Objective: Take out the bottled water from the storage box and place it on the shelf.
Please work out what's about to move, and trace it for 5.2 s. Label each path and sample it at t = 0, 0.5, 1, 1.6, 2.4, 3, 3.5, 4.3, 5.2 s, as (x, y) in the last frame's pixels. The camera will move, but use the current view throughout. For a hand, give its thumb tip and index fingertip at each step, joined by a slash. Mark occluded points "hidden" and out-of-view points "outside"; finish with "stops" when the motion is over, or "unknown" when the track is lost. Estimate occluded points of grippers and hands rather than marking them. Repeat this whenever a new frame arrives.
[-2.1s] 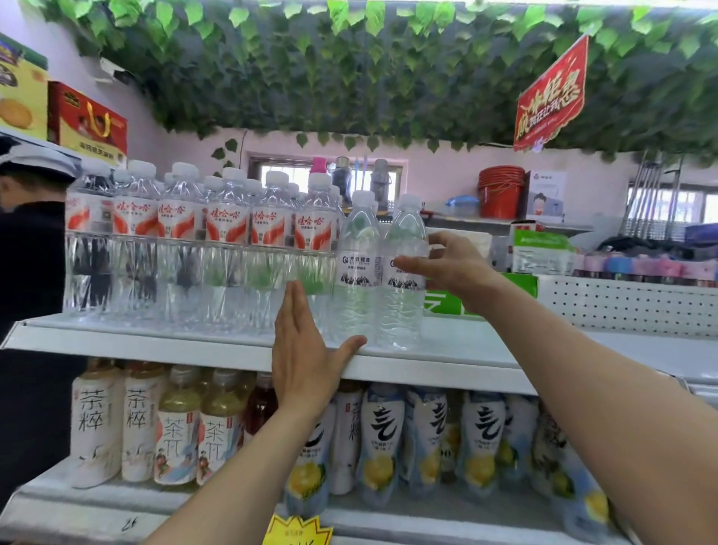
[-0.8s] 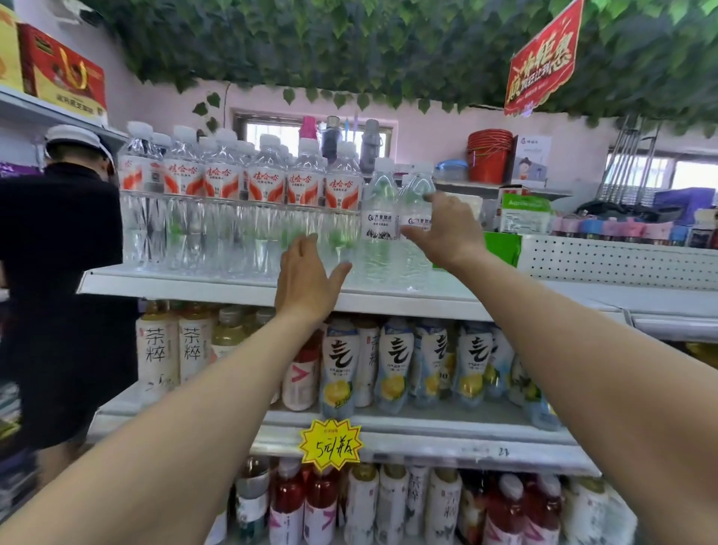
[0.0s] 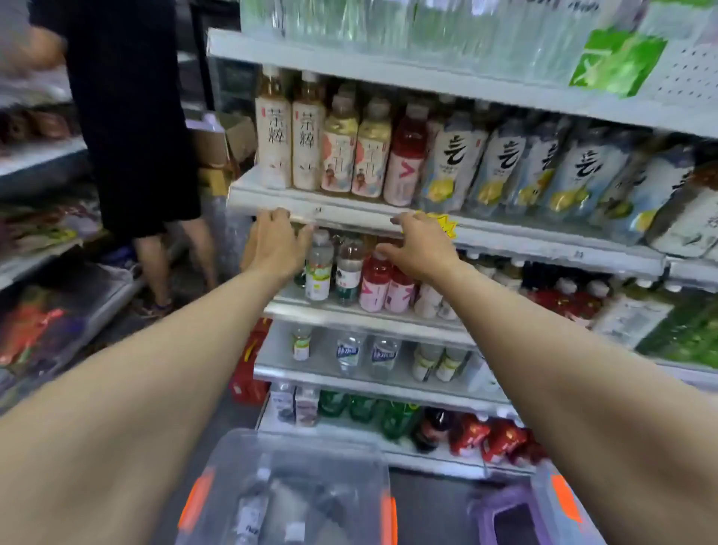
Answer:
clear water bottle with white label: (251, 511) (251, 511) (251, 511) (246, 512) (314, 463) (517, 195) outside outside (619, 0)
left hand: (303, 235)/(282, 233) (217, 497)/(195, 494) (197, 512)/(184, 504) (196, 510)/(185, 504) (218, 483)/(193, 497) (437, 146)/(413, 135) (583, 33)/outside (587, 56)/outside (586, 58)/outside
right hand: (375, 255)/(394, 234) (299, 469)/(314, 455) (247, 510)/(261, 513) (241, 512)/(253, 521) (313, 471)/(310, 470) (505, 204)/(485, 201) (676, 1)/outside (585, 22)/(585, 7) (571, 25)/(573, 13)

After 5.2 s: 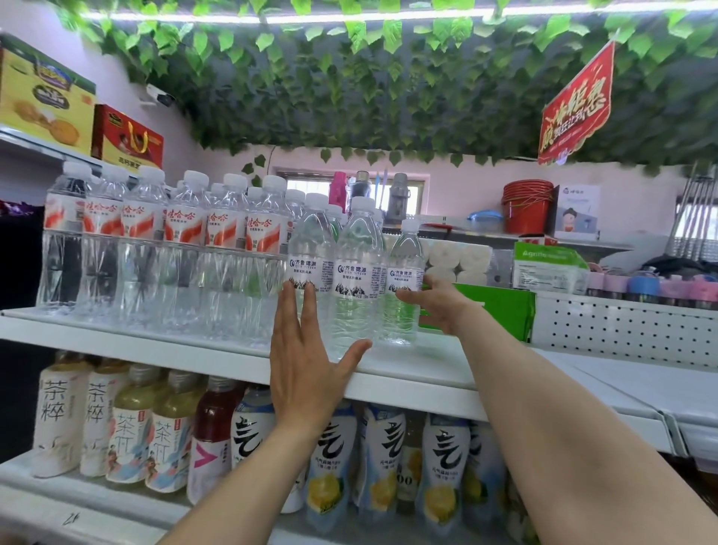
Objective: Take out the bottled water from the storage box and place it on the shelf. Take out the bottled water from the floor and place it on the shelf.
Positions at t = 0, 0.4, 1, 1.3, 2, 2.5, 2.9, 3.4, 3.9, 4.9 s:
clear water bottle with white label: hidden hidden hidden hidden outside outside outside outside outside (485, 326)
clear water bottle with white label: hidden hidden hidden hidden outside outside outside outside outside (356, 371)
left hand: (367, 338)/(305, 284) (366, 336)/(303, 283) (424, 446)/(356, 373) outside outside unknown
right hand: (393, 294)/(402, 282) (407, 306)/(426, 288) (535, 467)/(553, 395) outside outside outside outside outside outside (486, 315)/(446, 312)

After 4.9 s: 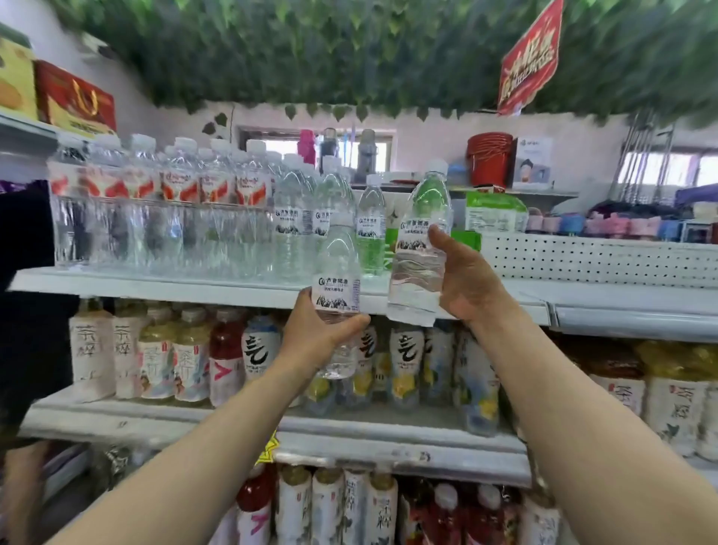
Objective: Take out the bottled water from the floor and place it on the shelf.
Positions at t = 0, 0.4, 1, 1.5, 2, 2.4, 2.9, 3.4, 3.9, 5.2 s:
clear water bottle with white label: (421, 244) (395, 211) (379, 225) (372, 227) (371, 227) hidden hidden hidden hidden hidden
clear water bottle with white label: (337, 294) (326, 280) (320, 277) (322, 276) (337, 270) (365, 249) (379, 213) (367, 224) (366, 224) hidden
left hand: (369, 320)/(333, 296) (347, 284)/(323, 271) (328, 264)/(313, 262) (334, 259)/(311, 256) (346, 258)/(326, 254) (384, 243)/(361, 243) (345, 251)/(302, 217) (339, 262)/(294, 227) (337, 262)/(293, 228) outside
right hand: (420, 235)/(399, 242) (374, 201)/(376, 203) (365, 219)/(385, 215) (361, 220)/(383, 218) (376, 208)/(393, 214) (364, 222)/(353, 206) (370, 193)/(385, 184) (359, 207)/(372, 199) (363, 210)/(377, 208) outside

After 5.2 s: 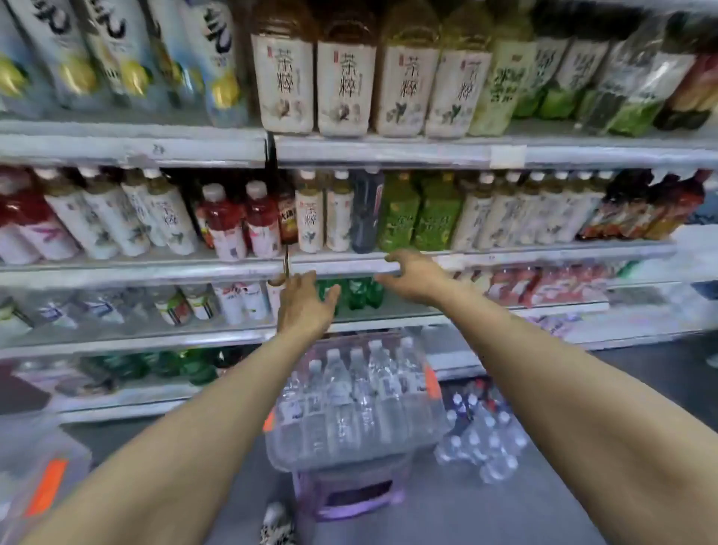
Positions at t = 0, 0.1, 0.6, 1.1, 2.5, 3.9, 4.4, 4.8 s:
clear water bottle with white label: (387, 393) (387, 393) (387, 393) (394, 384) outside outside outside outside
clear water bottle with white label: (340, 399) (340, 399) (340, 399) (338, 395) outside outside outside outside
left hand: (334, 283)/(310, 271) (331, 324)/(308, 316) (353, 404)/(318, 392) (354, 402)/(328, 395) outside outside outside outside
right hand: (374, 275)/(388, 258) (374, 312)/(388, 301) (373, 405)/(401, 385) (390, 386)/(394, 387) outside outside outside outside

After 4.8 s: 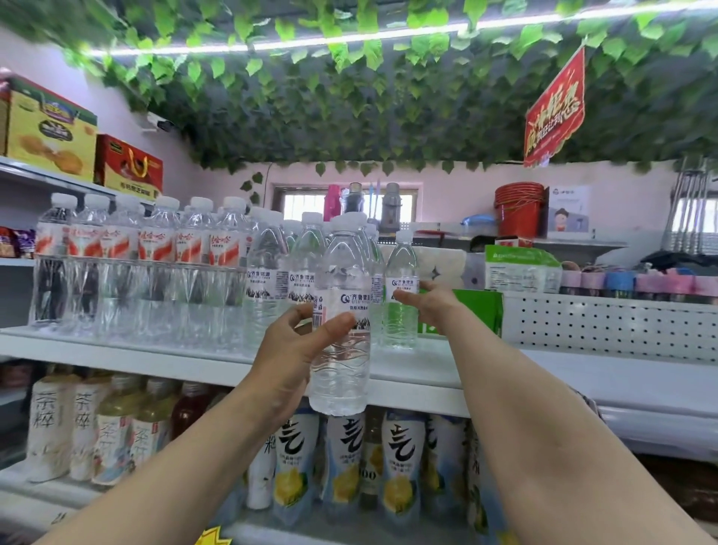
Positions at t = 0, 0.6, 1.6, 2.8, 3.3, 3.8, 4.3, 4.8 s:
clear water bottle with white label: (342, 315) (363, 320) (421, 280) (397, 291) (400, 286) (400, 286) hidden hidden
left hand: (361, 323)/(332, 304) (372, 324)/(361, 318) (354, 333)/(304, 284) (357, 342)/(305, 293) (378, 325)/(337, 288) (599, 429)/(515, 387) outside outside
right hand: (392, 291)/(407, 283) (403, 250)/(399, 270) (414, 258)/(424, 242) (377, 277)/(407, 265) (444, 313)/(461, 276) (701, 450)/(690, 397) outside outside

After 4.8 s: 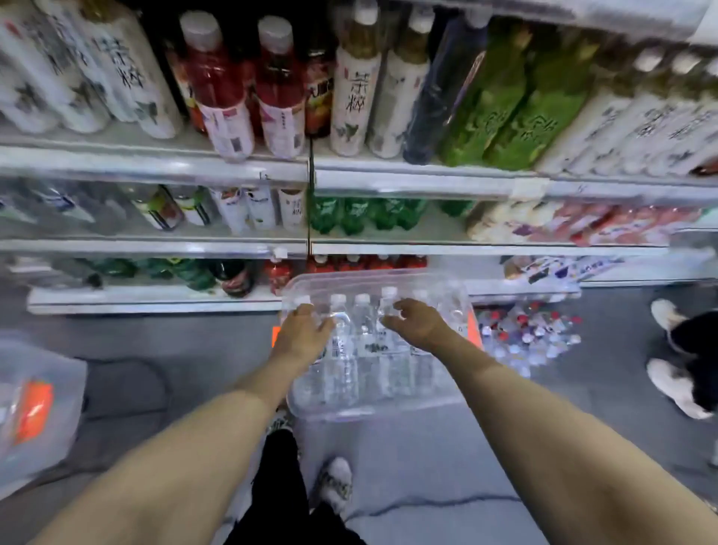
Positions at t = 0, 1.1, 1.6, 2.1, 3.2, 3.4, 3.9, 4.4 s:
clear water bottle with white label: (392, 339) (396, 337) (431, 306) (421, 38) hidden hidden hidden hidden
clear water bottle with white label: (341, 348) (341, 340) (354, 331) (233, 154) hidden hidden hidden hidden
left hand: (332, 319)/(312, 315) (365, 360)/(325, 346) (361, 337)/(350, 320) (260, 195)/(264, 143) unknown
right hand: (382, 319)/(401, 307) (388, 357)/(394, 353) (418, 321)/(418, 311) (394, 103)/(381, 66) unknown

